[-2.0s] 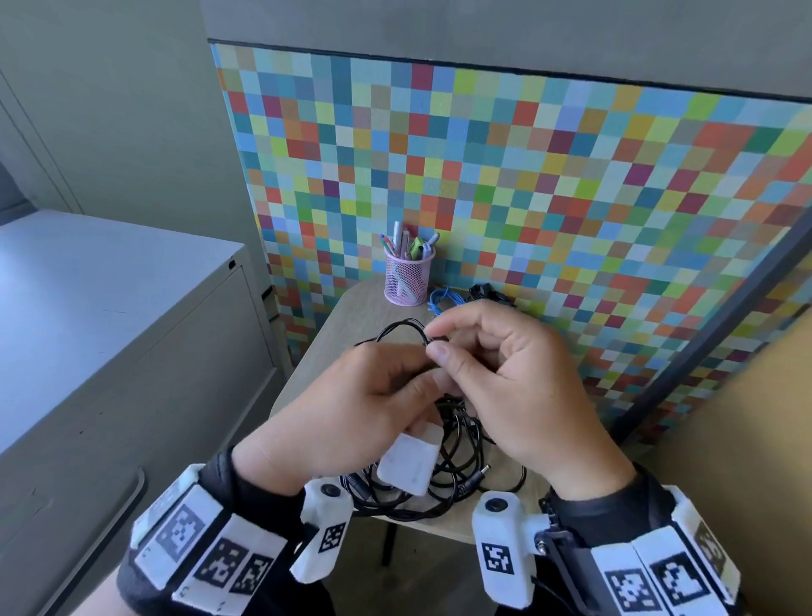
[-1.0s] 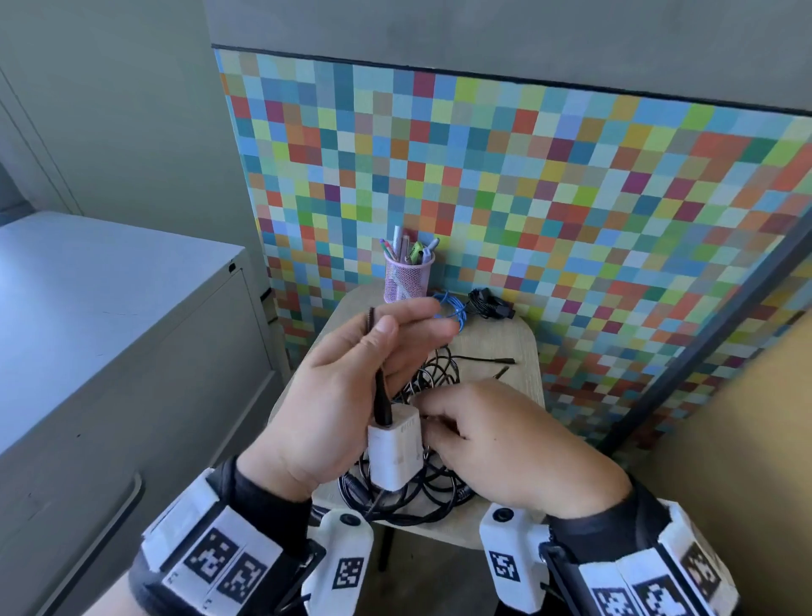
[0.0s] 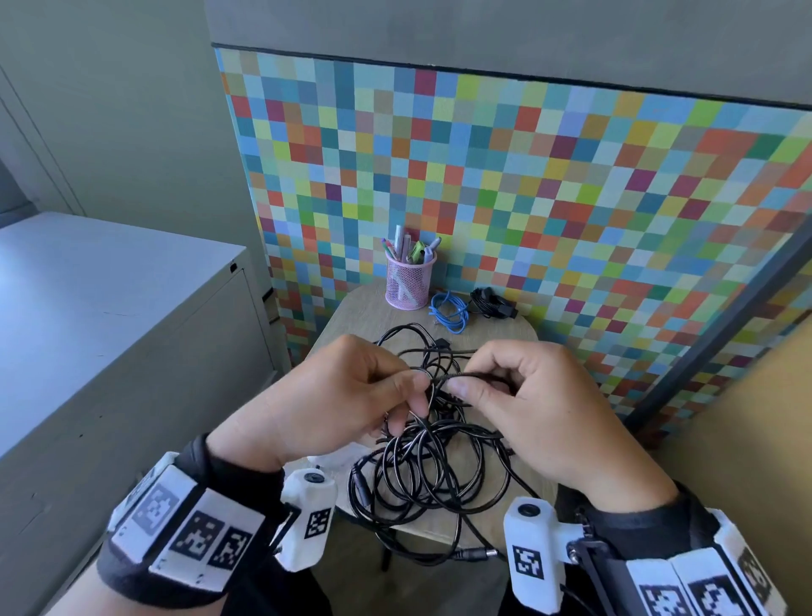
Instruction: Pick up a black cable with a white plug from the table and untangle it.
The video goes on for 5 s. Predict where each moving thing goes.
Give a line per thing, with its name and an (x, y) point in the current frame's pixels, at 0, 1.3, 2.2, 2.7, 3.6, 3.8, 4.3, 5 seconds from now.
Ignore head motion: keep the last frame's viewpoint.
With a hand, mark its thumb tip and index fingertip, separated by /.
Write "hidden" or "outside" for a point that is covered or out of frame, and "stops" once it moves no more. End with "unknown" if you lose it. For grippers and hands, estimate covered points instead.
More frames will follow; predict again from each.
black cable with white plug: (431, 386) (398, 331) (407, 326) (403, 332) (418, 346) (401, 345) (350, 404) (341, 401)
tangled pile of black cables: (428, 455) (454, 418) (464, 414) (468, 403) (468, 394) (461, 391) (446, 383) (449, 386)
left hand: (430, 371)/(422, 414) (378, 330)/(389, 359) (394, 326)/(406, 353) (390, 332)/(399, 360) (406, 339)/(415, 368) (386, 333)/(396, 365) (344, 329)/(357, 348) (326, 328)/(342, 343)
right hand: (452, 384)/(474, 403) (527, 360)/(517, 358) (506, 378)/(499, 371) (514, 348)/(514, 355) (594, 299)/(598, 288) (619, 310)/(615, 292) (561, 355)/(557, 336) (619, 332)/(614, 328)

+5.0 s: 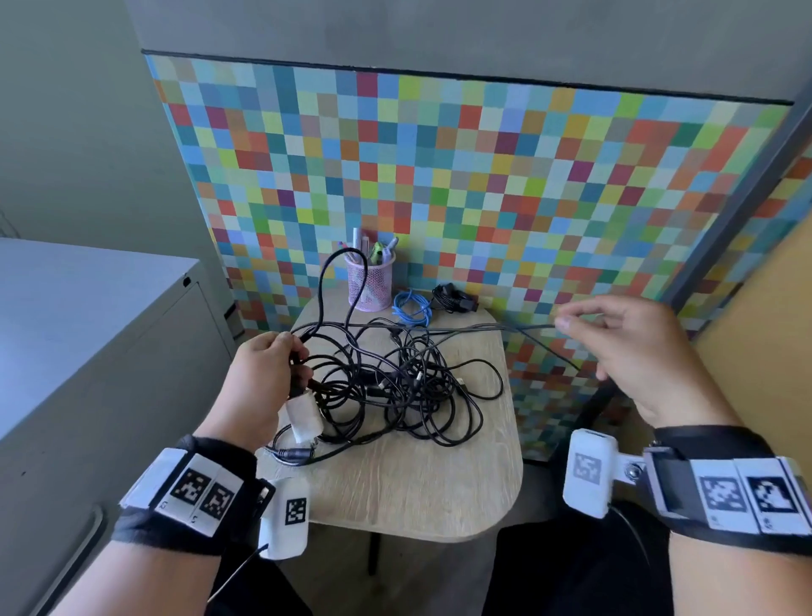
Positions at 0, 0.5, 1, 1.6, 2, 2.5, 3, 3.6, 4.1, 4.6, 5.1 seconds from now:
black cable with white plug: (302, 409) (299, 406) (302, 425) (358, 406) (356, 420) (380, 329) (437, 365) (351, 396) (409, 372) (367, 416) (376, 327)
tangled pile of black cables: (391, 384) (396, 386) (413, 407) stops
left hand: (284, 337)/(301, 350) (278, 341)/(297, 351) (306, 336)/(322, 351) (361, 307)/(376, 341) (343, 312)/(378, 321) (378, 344)/(401, 353) (399, 362)/(404, 414) (353, 306)/(373, 322) (398, 369)/(393, 408) (374, 338)/(398, 354) (377, 333)/(386, 358)
right hand: (565, 316)/(561, 314) (585, 306)/(555, 299) (504, 337)/(490, 328) (405, 336)/(389, 327) (411, 302)/(392, 303) (377, 408)/(396, 422) (405, 380)/(425, 389) (380, 380)/(390, 409) (396, 407)/(410, 418) (418, 339)/(402, 341) (384, 399)/(400, 422)

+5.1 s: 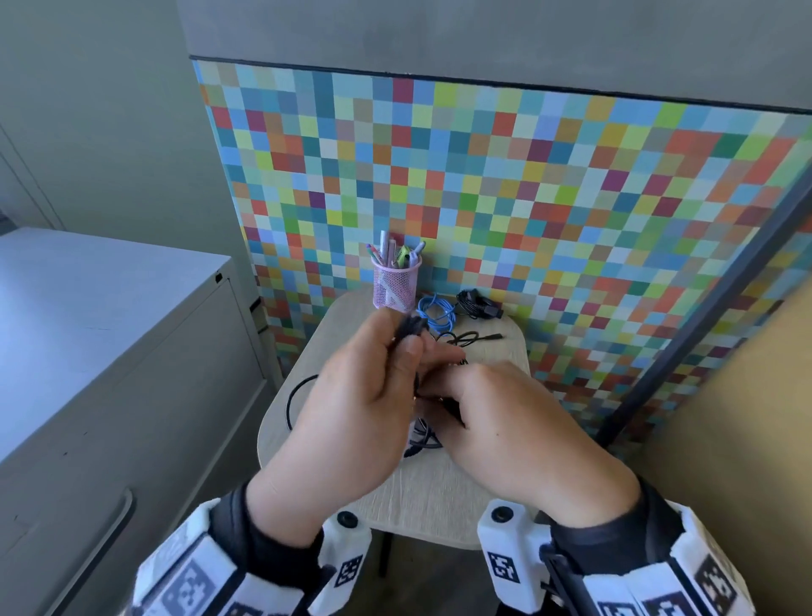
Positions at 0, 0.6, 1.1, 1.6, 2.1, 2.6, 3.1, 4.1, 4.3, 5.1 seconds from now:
black cable with white plug: (411, 330) (464, 385) (434, 392) (412, 399) (416, 393) (423, 386) (411, 391) (408, 380) (408, 380) (416, 388)
left hand: (413, 336)/(421, 361) (449, 383)/(439, 432) (415, 350)/(429, 387) (391, 334)/(402, 359) (394, 334)/(407, 361) (405, 333)/(415, 366) (405, 340)/(421, 367) (403, 337)/(409, 363) (395, 335)/(403, 357) (395, 335)/(407, 358)
right hand: (415, 402)/(430, 426) (470, 381)/(475, 387) (455, 356)/(439, 355) (452, 360)/(432, 363) (461, 350)/(452, 338) (434, 362)/(414, 355) (437, 365)/(429, 390) (452, 361)/(448, 352) (464, 358)/(448, 353) (463, 382)/(454, 378)

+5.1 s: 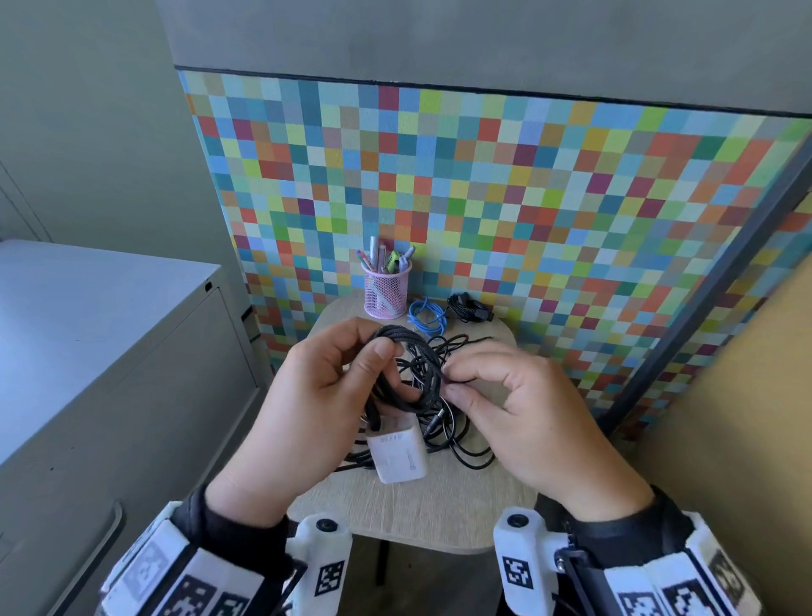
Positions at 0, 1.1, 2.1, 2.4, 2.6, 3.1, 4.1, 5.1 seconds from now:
black cable with white plug: (403, 394) (402, 372) (402, 366) (415, 346) (413, 337) (420, 340) (404, 375) (381, 351)
left hand: (382, 342)/(394, 365) (389, 341)/(394, 356) (388, 337)/(387, 356) (403, 336)/(417, 340) (401, 332)/(416, 334) (403, 338)/(424, 340) (396, 334)/(416, 377) (348, 313)/(379, 336)
right hand: (451, 386)/(442, 383) (434, 373)/(439, 319) (431, 377)/(425, 382) (451, 358)/(441, 364) (451, 352)/(430, 337) (449, 346)/(431, 334) (415, 377)/(405, 366) (409, 411)/(399, 371)

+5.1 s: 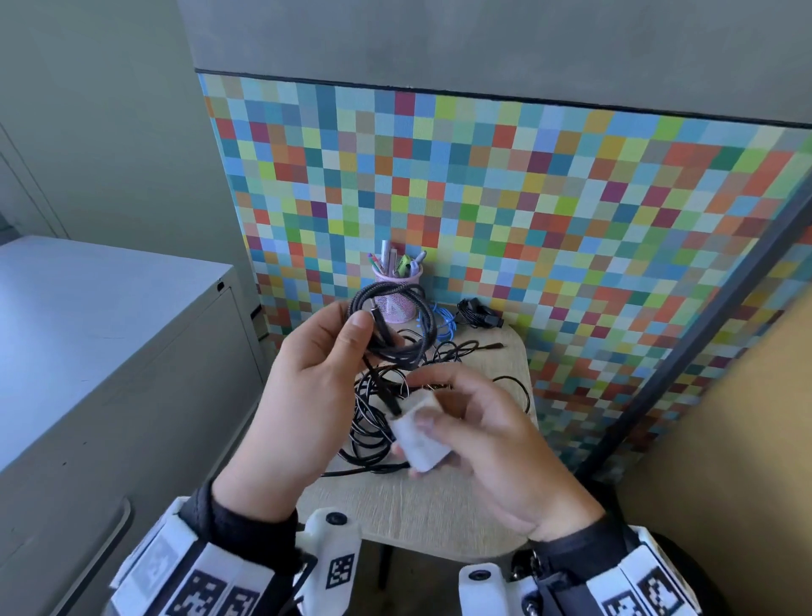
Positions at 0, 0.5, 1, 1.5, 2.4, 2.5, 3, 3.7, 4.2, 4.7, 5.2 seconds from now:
black cable with white plug: (396, 356) (431, 379) (429, 367) (427, 371) (407, 381) (405, 382) (404, 394) (399, 397) (403, 396) (407, 401) (404, 405)
left hand: (364, 317)/(394, 341) (417, 361)/(423, 349) (423, 379)/(420, 327) (398, 352)/(422, 337) (390, 350)/(397, 373) (397, 346)/(399, 372) (386, 349)/(408, 372) (385, 348)/(382, 335) (390, 353)/(393, 328) (400, 358)/(409, 342) (407, 376)/(408, 331)
right hand: (422, 417)/(412, 376) (438, 396)/(443, 331) (442, 389)/(448, 333) (437, 394)/(443, 343) (423, 405)/(423, 352) (422, 410)/(414, 357) (414, 422)/(410, 365) (406, 432)/(395, 390) (411, 429)/(404, 377) (411, 431)/(414, 352) (406, 439)/(418, 347)

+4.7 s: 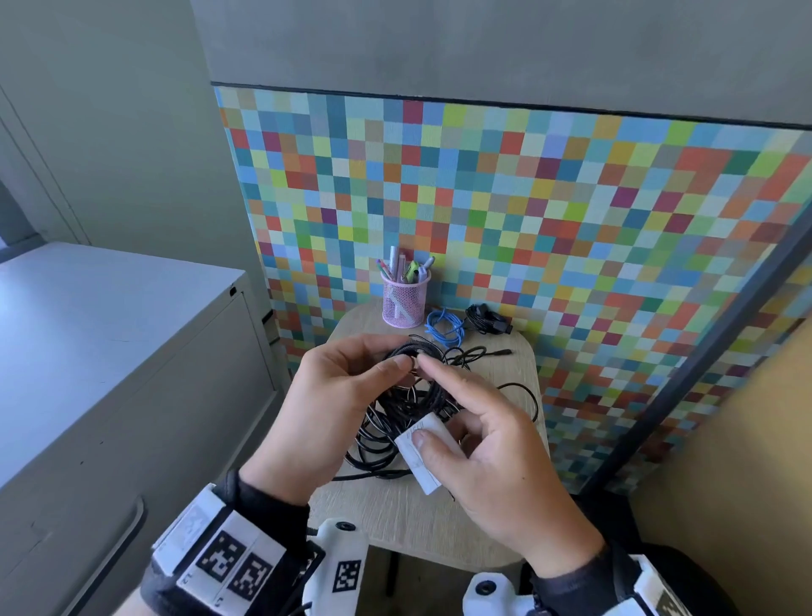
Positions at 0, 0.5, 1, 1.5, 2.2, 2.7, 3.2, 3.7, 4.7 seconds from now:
black cable with white plug: (411, 406) (408, 411) (403, 413) (404, 413) (414, 410) (434, 388) (434, 377) (423, 364) (390, 346)
left hand: (405, 363)/(414, 348) (411, 382)/(413, 337) (390, 350)/(393, 340) (382, 349)/(391, 351) (397, 355)/(398, 363) (429, 383)/(434, 378) (434, 404)/(436, 368) (417, 396)/(420, 356) (364, 362)/(374, 332)
right hand: (415, 437)/(418, 357) (410, 445)/(422, 353) (409, 448)/(401, 383) (417, 447)/(403, 387) (429, 447)/(419, 386) (440, 422)/(444, 366) (447, 407)/(443, 359) (445, 405)/(447, 343) (450, 408)/(455, 363)

